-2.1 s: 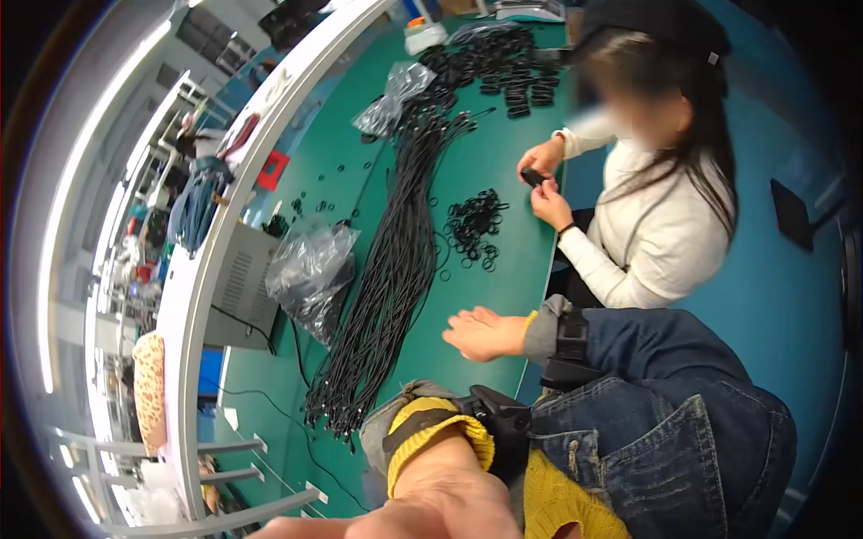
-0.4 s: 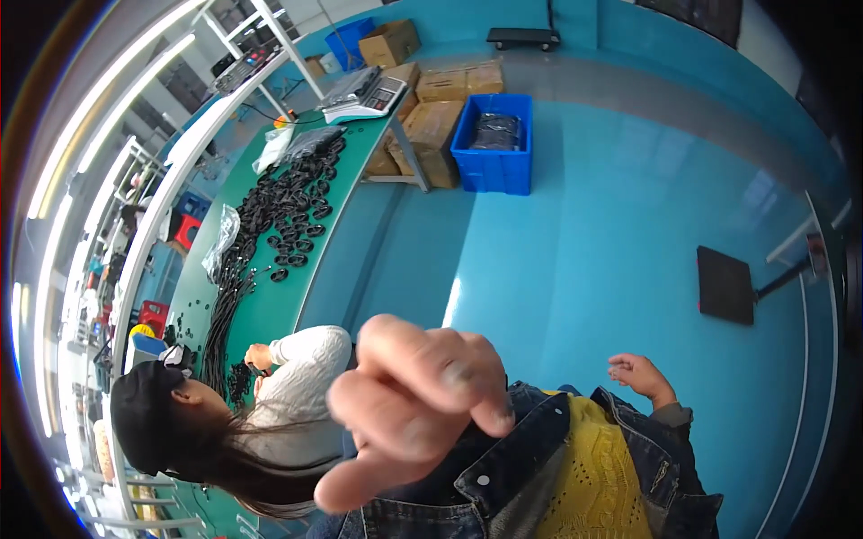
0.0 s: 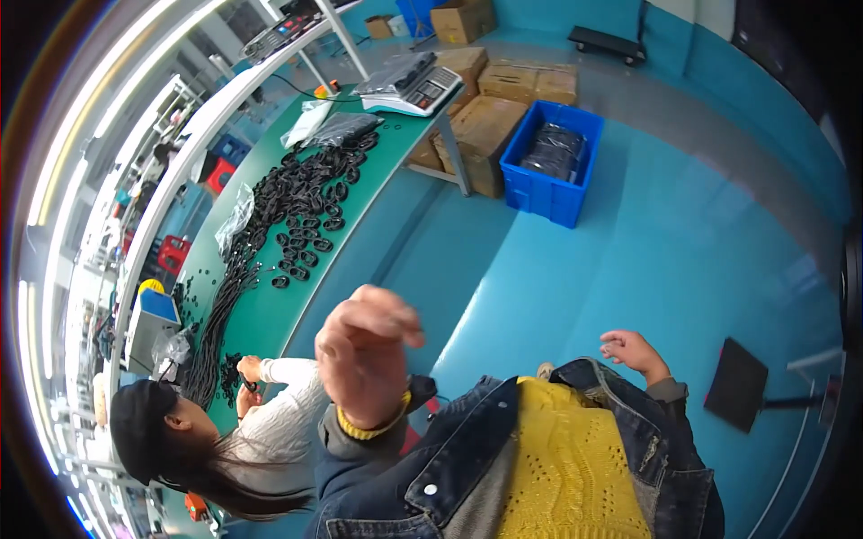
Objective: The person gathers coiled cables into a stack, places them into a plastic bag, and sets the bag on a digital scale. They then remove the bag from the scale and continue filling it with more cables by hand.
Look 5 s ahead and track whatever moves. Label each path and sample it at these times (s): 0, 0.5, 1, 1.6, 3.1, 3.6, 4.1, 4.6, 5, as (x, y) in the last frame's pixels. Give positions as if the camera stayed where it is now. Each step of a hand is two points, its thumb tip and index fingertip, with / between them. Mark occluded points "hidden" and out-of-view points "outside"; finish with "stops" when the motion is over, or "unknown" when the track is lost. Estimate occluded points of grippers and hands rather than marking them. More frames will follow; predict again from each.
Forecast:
left hand: (295, 360)/(385, 338) (284, 203)/(294, 202) (318, 141)/(322, 147) (329, 139)/(328, 145) (375, 155)/(365, 146) (375, 138)/(364, 133) (387, 145)/(373, 142) (386, 139)/(385, 133) (319, 150)/(314, 150)
right hand: (602, 347)/(600, 339) (456, 195)/(454, 195) (384, 130)/(385, 136) (360, 125)/(364, 131) (371, 146)/(370, 143) (377, 132)/(377, 130) (387, 133)/(389, 133) (390, 129)/(388, 128) (368, 131)/(365, 130)

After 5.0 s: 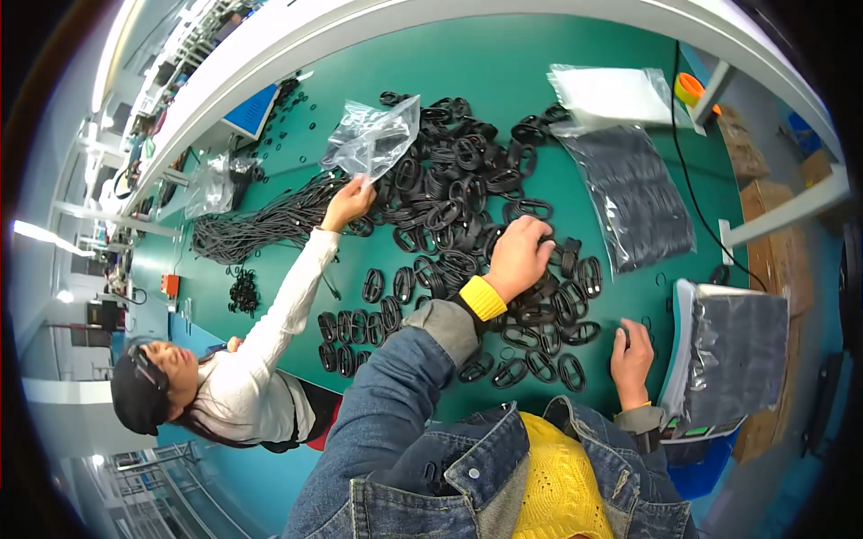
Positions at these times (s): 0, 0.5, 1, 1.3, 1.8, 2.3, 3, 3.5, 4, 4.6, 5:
clear empty zip bag: (371, 137) (371, 137) (371, 137) (465, 222) (477, 207) (485, 208) (655, 269) (672, 316) (718, 371) (701, 406) (673, 399)
bunch of coiled black cables: (519, 276) (528, 298) (521, 312) (521, 312) (521, 312) (521, 312) (497, 300) (448, 231) (416, 189) (401, 159) (401, 159)
left hand: (551, 252)/(549, 239) (527, 284)/(524, 277) (416, 291)/(433, 290) (424, 248)/(463, 244) (447, 237)/(451, 235) (478, 271)/(482, 271) (523, 344)/(535, 303) (452, 265)/(475, 246) (426, 225)/(428, 206) (560, 391)/(588, 375) (537, 345)/(558, 326)
right hand: (621, 333)/(624, 321) (582, 328)/(581, 321) (580, 252)/(575, 251) (546, 242)/(536, 247) (561, 272)/(551, 276) (566, 262)/(559, 264) (780, 396)/(756, 385) (751, 449)/(722, 457) (739, 496)/(713, 499) (727, 512)/(703, 511) (724, 498)/(700, 500)

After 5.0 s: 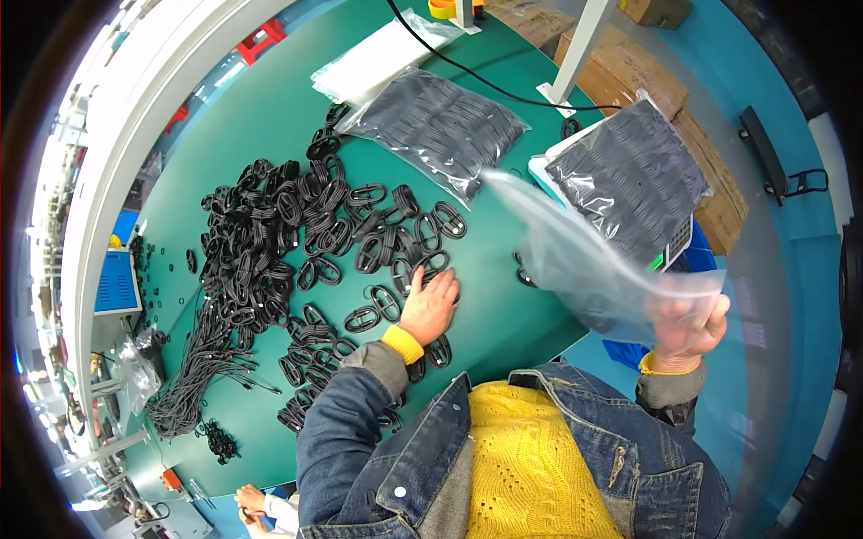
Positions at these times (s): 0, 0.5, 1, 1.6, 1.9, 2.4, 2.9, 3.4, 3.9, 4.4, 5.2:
partly filled bag of cables: (437, 131) (437, 131) (437, 131) (439, 125) (441, 111) (465, 128) (522, 127) stops
full bag of cables: (630, 178) (630, 178) (630, 178) (630, 178) (630, 178) (630, 178) (630, 178) (637, 186) (615, 185) (621, 185) (642, 153)
clear empty zip bag: (600, 263) (417, 361) (662, 264) stops
left hand: (456, 310)/(458, 281) (402, 345)/(393, 304) (349, 344)/(371, 312) (347, 131)/(337, 135) (354, 181)/(355, 188) (467, 215)/(479, 223) (514, 230)/(520, 245) (583, 207)/(577, 219) (592, 222)/(587, 217) (589, 220)/(583, 208) (577, 209)/(588, 180)
right hand: (723, 309)/(698, 329) (525, 276)/(500, 295) (462, 195)/(505, 171) (474, 194)/(502, 156) (505, 136)/(534, 119) (472, 151)/(492, 149) (526, 284)/(528, 257) (709, 190)/(707, 183) (661, 153)/(670, 154) (672, 159)/(669, 154) (703, 178)/(702, 152)

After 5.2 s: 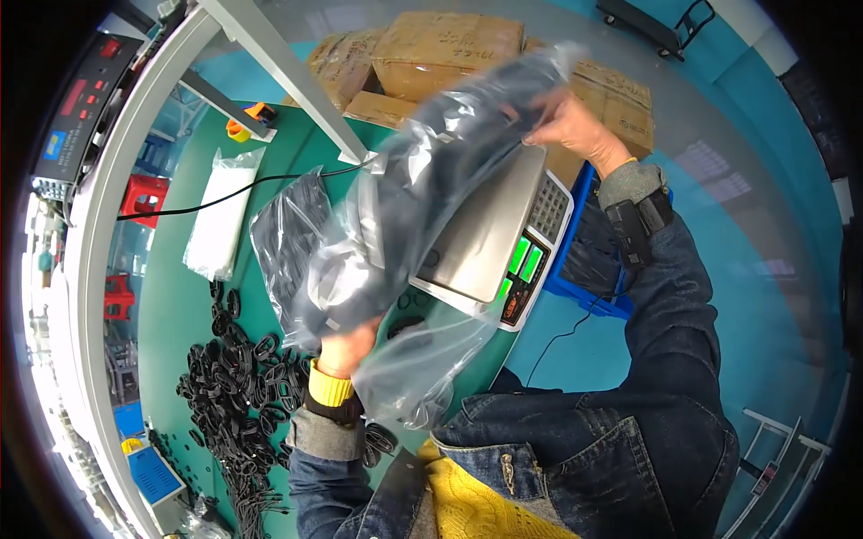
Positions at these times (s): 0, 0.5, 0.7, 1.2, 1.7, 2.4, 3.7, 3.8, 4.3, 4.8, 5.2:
full bag of cables: (425, 182) (444, 231) (445, 232) (441, 235) (444, 234) (450, 226) (448, 210) stops
clear empty zip bag: (421, 364) (421, 364) (421, 364) (421, 364) (421, 364) (421, 364) (421, 364) (421, 364) (445, 425) (346, 417) (370, 384)
left hand: (385, 296)/(374, 266) (374, 291)/(389, 277) (363, 294)/(360, 274) (402, 300)/(380, 275) (411, 302)/(383, 274) (403, 299)/(377, 266) (396, 352)/(381, 330) (402, 376)/(388, 354) (387, 419)/(384, 417) (267, 435)/(232, 430) (358, 397)/(372, 390)
right hand: (526, 141)/(510, 109) (551, 169)/(553, 172) (557, 166)/(554, 169) (505, 162)/(515, 157) (533, 152)/(531, 155) (559, 155)/(553, 156) (519, 135)/(514, 132) (508, 216)/(504, 209) (503, 373)/(504, 362) (439, 368)/(440, 364) (464, 375)/(464, 374)

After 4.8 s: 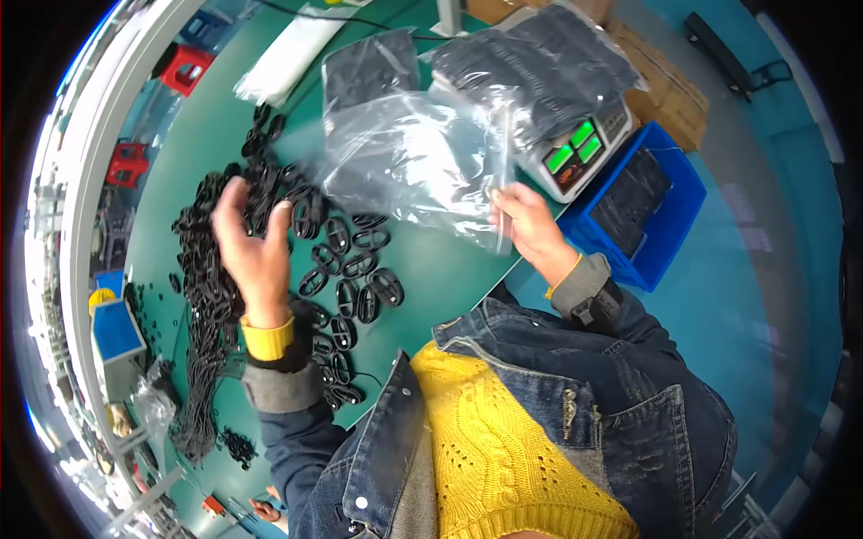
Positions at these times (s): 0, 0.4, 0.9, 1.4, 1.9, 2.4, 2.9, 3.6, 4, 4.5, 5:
clear empty zip bag: (411, 164) (434, 185) (465, 213) (444, 244) (445, 234) (391, 169) (324, 203) (346, 233) (315, 174) (330, 125) (351, 103)
left hand: (282, 206)/(246, 185) (379, 237)/(392, 240) (403, 226)/(404, 222) (366, 297)/(359, 294) (372, 240)/(369, 240) (300, 209)/(299, 211) (242, 170)/(230, 169) (291, 215)/(293, 204) (304, 249)/(275, 195) (310, 207)/(303, 184) (287, 187)/(286, 186)
right hand: (493, 197)/(492, 198) (501, 236)/(500, 238) (525, 268)/(526, 271) (523, 251)/(532, 259) (527, 232)/(520, 239) (484, 208)/(477, 218) (421, 212)/(415, 223) (288, 140)/(274, 156) (258, 132)/(253, 141) (279, 32)/(265, 48) outside

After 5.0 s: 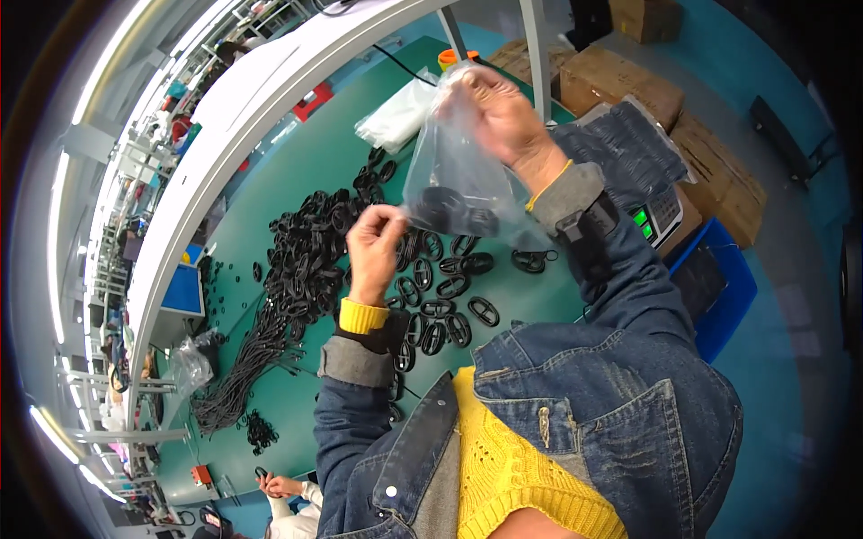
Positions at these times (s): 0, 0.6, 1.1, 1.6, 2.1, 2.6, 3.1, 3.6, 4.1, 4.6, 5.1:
clear empty zip bag: (465, 168) (396, 192) (331, 346) (367, 347) stops
coiled black cable: (483, 311) (483, 311) (483, 311) (485, 311) (495, 332) (492, 335) (486, 354) (489, 352) stops
coiled black cable: hidden hidden (480, 285) (480, 285) (477, 283) (485, 305) (477, 336) (481, 335) stops
coiled black cable: (458, 330) (458, 330) (458, 330) (458, 330) (458, 330) (458, 330) (457, 321) (481, 337) (490, 330) (496, 335) (498, 332)
coiled black cable: hidden hidden (474, 266) (474, 266) (474, 266) (474, 266) (474, 266) (474, 266) (482, 279) (485, 320) (490, 321)
left hand: (402, 217)/(401, 215) (288, 213)/(288, 212) (259, 353)/(263, 359) (439, 330)/(444, 331) (488, 342)/(489, 327) (485, 344)/(482, 321) (478, 367)/(475, 340) (480, 363)/(469, 329) (480, 359)/(475, 325) (488, 352)/(476, 319) (493, 353)/(483, 320)
right hand: (468, 80)/(452, 85) (469, 65)/(449, 52) (501, 286)/(500, 276) (486, 330)/(494, 306) (481, 303)/(477, 288) (511, 323)/(502, 310) (470, 315)/(462, 302) (497, 336)/(483, 326) (490, 283)/(475, 276) (492, 316)/(479, 311) (478, 302)/(469, 285)

